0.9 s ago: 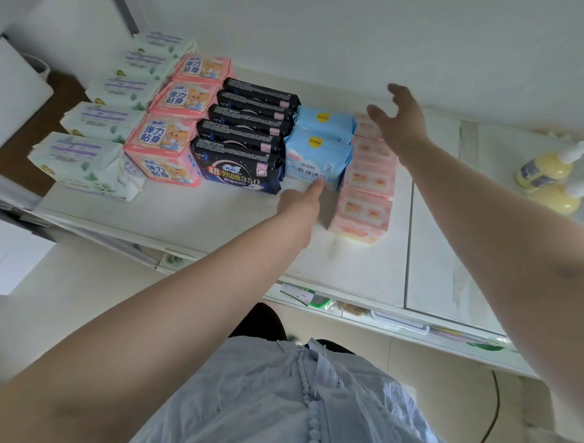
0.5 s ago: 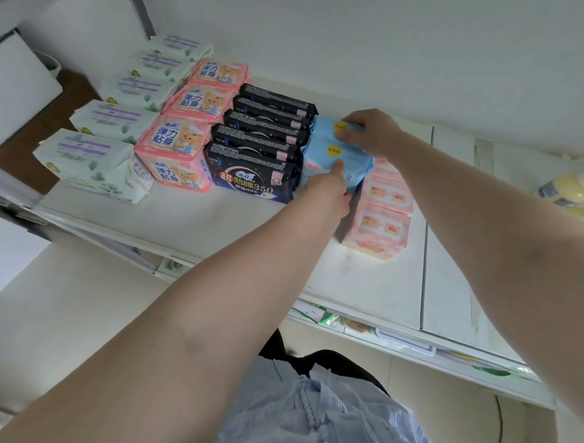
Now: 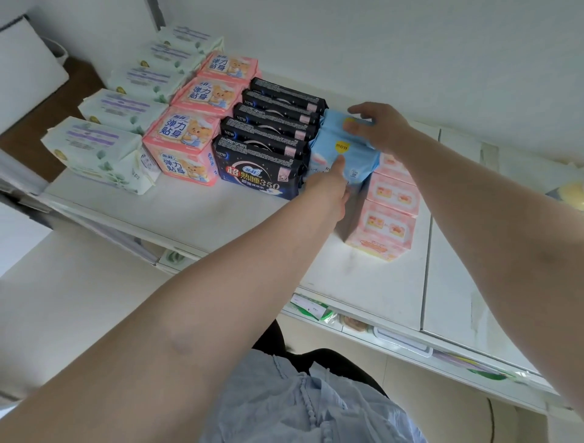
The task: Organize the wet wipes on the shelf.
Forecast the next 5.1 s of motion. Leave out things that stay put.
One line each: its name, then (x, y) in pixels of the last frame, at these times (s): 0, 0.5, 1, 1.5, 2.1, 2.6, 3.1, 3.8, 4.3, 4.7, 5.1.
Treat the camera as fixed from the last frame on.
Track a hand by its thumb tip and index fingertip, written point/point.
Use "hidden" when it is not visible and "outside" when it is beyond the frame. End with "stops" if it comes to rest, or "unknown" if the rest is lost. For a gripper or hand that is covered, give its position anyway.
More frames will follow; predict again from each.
left hand: (345, 154)/(340, 174) (253, 158)/(253, 168) (264, 150)/(242, 160) (260, 135)/(242, 176) (401, 187)/(401, 146) (394, 202)/(394, 163) (363, 144)/(352, 109) (376, 196)/(368, 152) (244, 184)/(238, 104) (243, 149)/(245, 106) (206, 131)/(193, 93)
right hand: (343, 123)/(348, 111) (261, 83)/(274, 76) (267, 99)/(277, 95) (263, 87)/(277, 86) (425, 162)/(437, 154) (410, 163)/(407, 151) (420, 167)/(422, 161) (430, 176)/(442, 168) (266, 74)/(279, 64) (261, 86)/(270, 101) (219, 41)/(229, 34)

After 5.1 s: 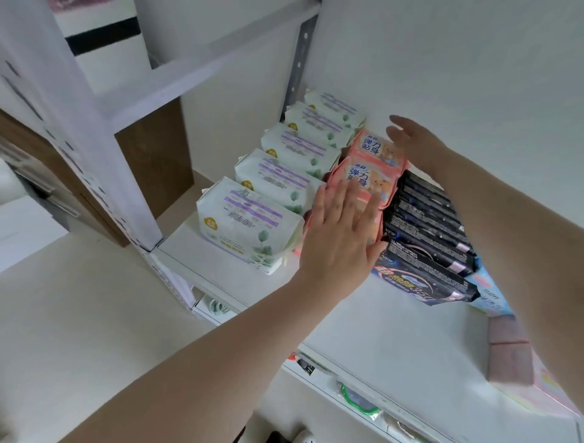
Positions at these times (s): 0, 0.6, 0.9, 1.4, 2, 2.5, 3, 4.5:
left hand: (388, 236)/(376, 188) (351, 192)/(336, 148) (266, 168)/(239, 133) (268, 144)/(244, 130) (266, 131)/(252, 104) (275, 261)/(293, 175) (293, 231)/(303, 162) (458, 330)/(481, 292)
right hand: (386, 128)/(387, 119) (362, 118)/(368, 108) (298, 91)/(312, 76) (272, 96)/(283, 91) (292, 91)/(304, 80) (296, 106)/(316, 91) (331, 113)/(344, 94) (548, 396)/outside

